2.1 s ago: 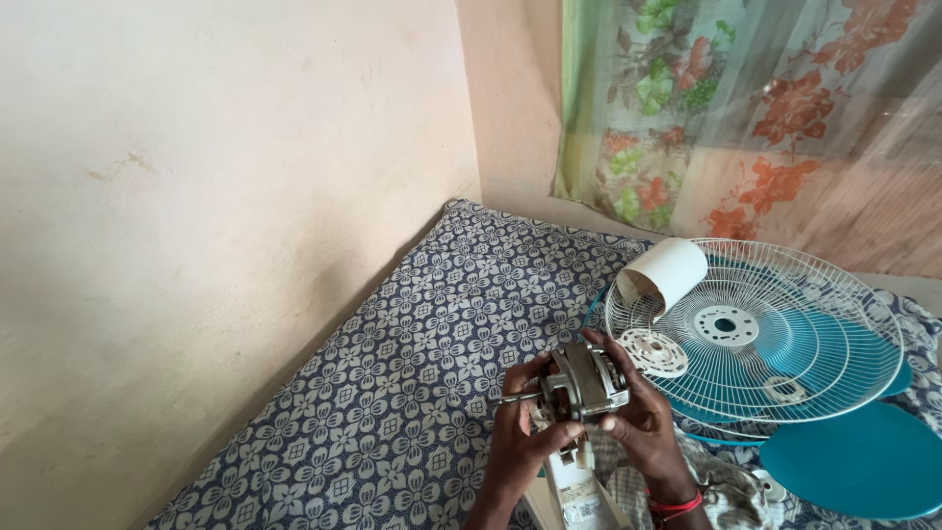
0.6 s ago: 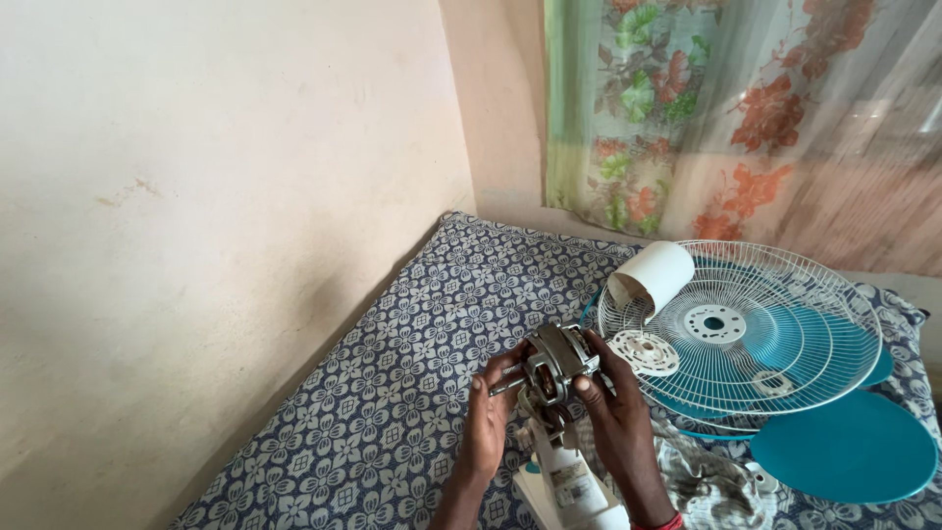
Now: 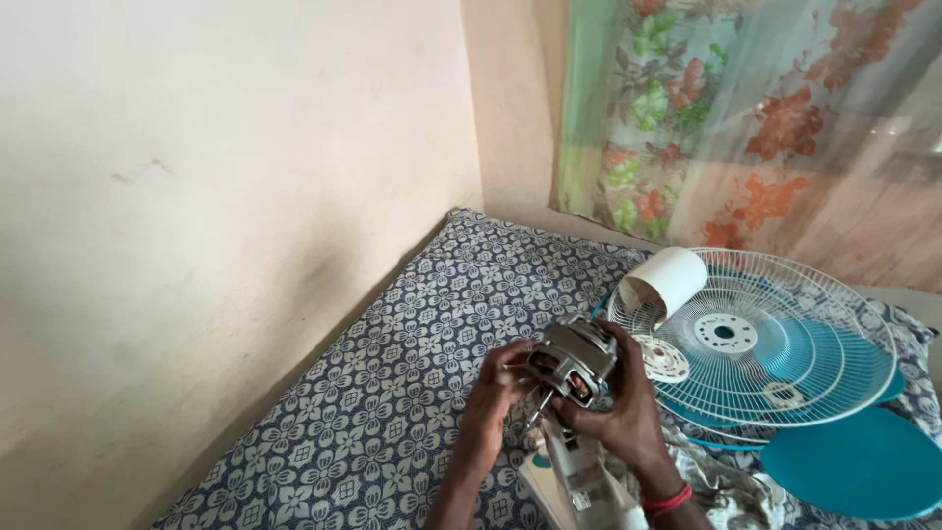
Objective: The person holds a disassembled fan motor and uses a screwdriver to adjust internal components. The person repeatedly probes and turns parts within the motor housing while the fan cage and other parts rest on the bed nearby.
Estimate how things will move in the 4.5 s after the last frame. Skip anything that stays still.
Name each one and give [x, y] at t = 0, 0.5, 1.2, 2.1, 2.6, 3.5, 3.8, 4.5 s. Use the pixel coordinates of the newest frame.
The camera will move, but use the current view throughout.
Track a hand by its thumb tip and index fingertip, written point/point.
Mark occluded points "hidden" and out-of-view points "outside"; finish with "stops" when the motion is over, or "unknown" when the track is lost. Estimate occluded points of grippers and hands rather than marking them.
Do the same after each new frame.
metal fan motor on white stand: [574, 362] [541, 317] [534, 329] [532, 331] [512, 324] stops
grey checked cloth: [709, 486] [709, 486] [709, 486] [709, 486] [709, 486] [691, 517] [715, 516] outside
left hand: [500, 375]/[530, 348] [537, 361]/[507, 292] [552, 367]/[511, 301] [554, 374]/[524, 303] [534, 353]/[501, 298] [536, 357]/[501, 304] [539, 357]/[505, 305] [536, 355]/[496, 302]
right hand: [557, 410]/[601, 321] [558, 363]/[541, 270] [555, 367]/[538, 299] [551, 363]/[550, 302] [602, 403]/[605, 387] outside/[645, 486] [744, 462]/[722, 432] outside

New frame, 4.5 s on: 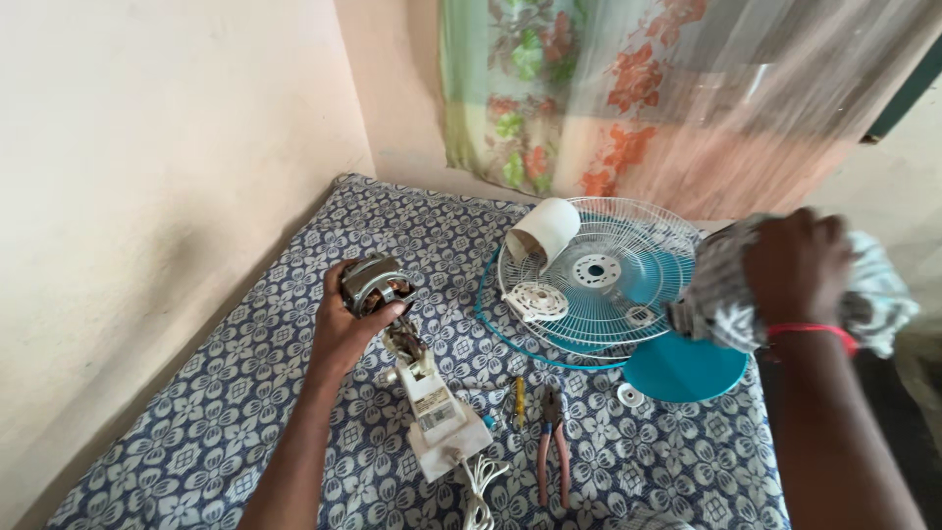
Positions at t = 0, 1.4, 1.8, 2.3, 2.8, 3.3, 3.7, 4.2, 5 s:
grey checked cloth: [787, 287] [665, 309] stops
left hand: [399, 310]/[356, 263] [386, 310]/[347, 263] [385, 313]/[353, 266] [390, 312]/[352, 262] [383, 314]/[352, 264] [387, 328]/[354, 266] stops
right hand: [764, 248]/[775, 249] [522, 358]/[530, 326] [472, 403]/[464, 393] [460, 406]/[451, 362] [418, 418]/[424, 357] [453, 381]/[457, 338] [517, 366]/[517, 357] [506, 404]/[498, 397] [504, 394]/[508, 386]

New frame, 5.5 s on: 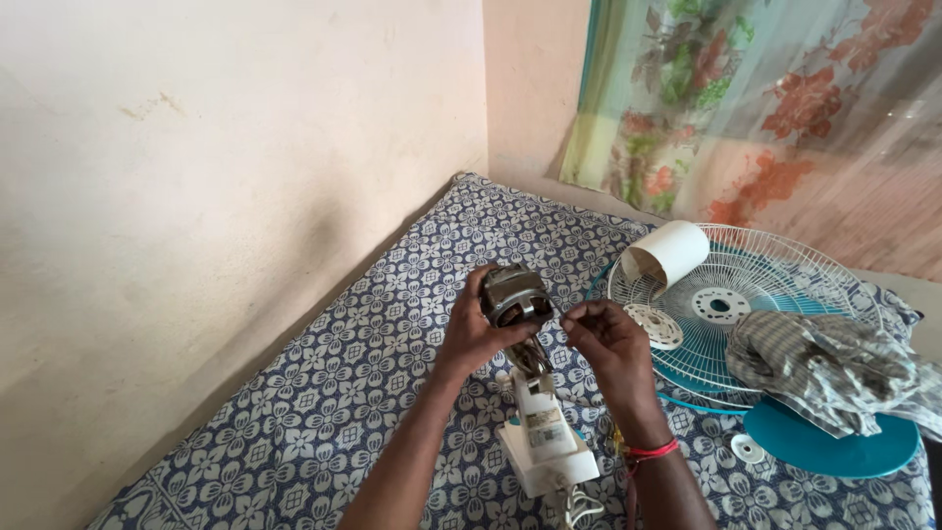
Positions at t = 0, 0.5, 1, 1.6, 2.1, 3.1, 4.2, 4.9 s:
left hand: [536, 334]/[504, 270] [534, 331]/[500, 268] [541, 333]/[504, 266] [543, 330]/[506, 266] [545, 332]/[506, 267] [554, 339]/[512, 271] [551, 335]/[505, 270] [548, 332]/[504, 267]
right hand: [571, 327]/[571, 319] [568, 323]/[568, 313] [561, 323]/[566, 311] [570, 319]/[572, 308] [567, 326]/[570, 315] [577, 312]/[577, 314] [570, 299]/[554, 312] [569, 305]/[560, 319]

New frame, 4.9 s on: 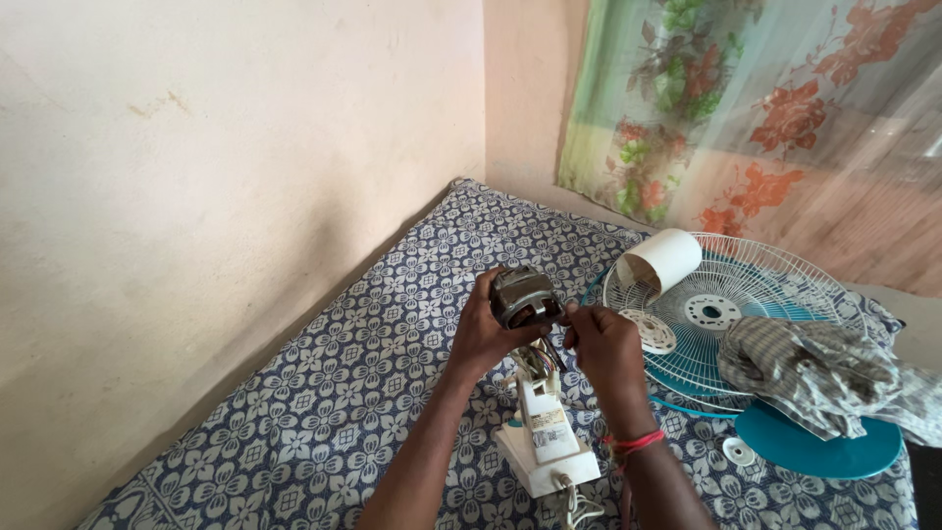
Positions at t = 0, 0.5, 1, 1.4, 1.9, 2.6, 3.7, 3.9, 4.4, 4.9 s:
yellow-handled screwdriver: hidden hidden [613, 442] [621, 426] [610, 345] [592, 350] [590, 353] [585, 357] stops
left hand: [551, 335]/[506, 271] [550, 337]/[505, 269] [540, 335]/[503, 277] stops
right hand: [571, 309]/[562, 323] [567, 313]/[566, 327] [618, 428]/[627, 427] [611, 411]/[625, 395] [623, 363]/[628, 351] [602, 370]/[607, 362] [595, 378]/[605, 363] [585, 383]/[595, 365] [603, 376]/[606, 359] [589, 375]/[598, 382]

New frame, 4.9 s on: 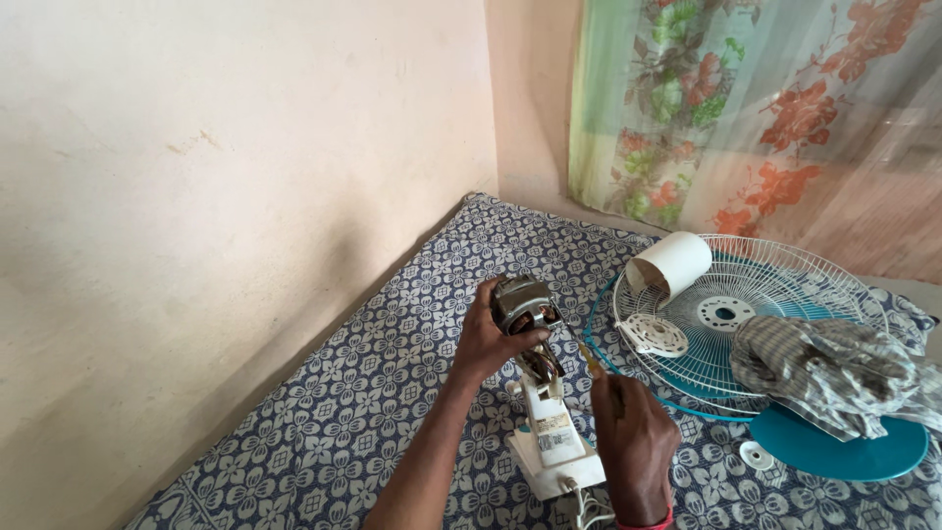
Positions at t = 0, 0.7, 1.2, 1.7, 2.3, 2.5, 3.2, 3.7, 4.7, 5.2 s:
right hand: [600, 378]/[609, 385] [600, 380]/[613, 362] [594, 376]/[608, 365] [595, 373]/[608, 370] [594, 372]/[606, 366] [602, 372]/[621, 353] [601, 369]/[621, 357] [605, 374]/[609, 364] stops

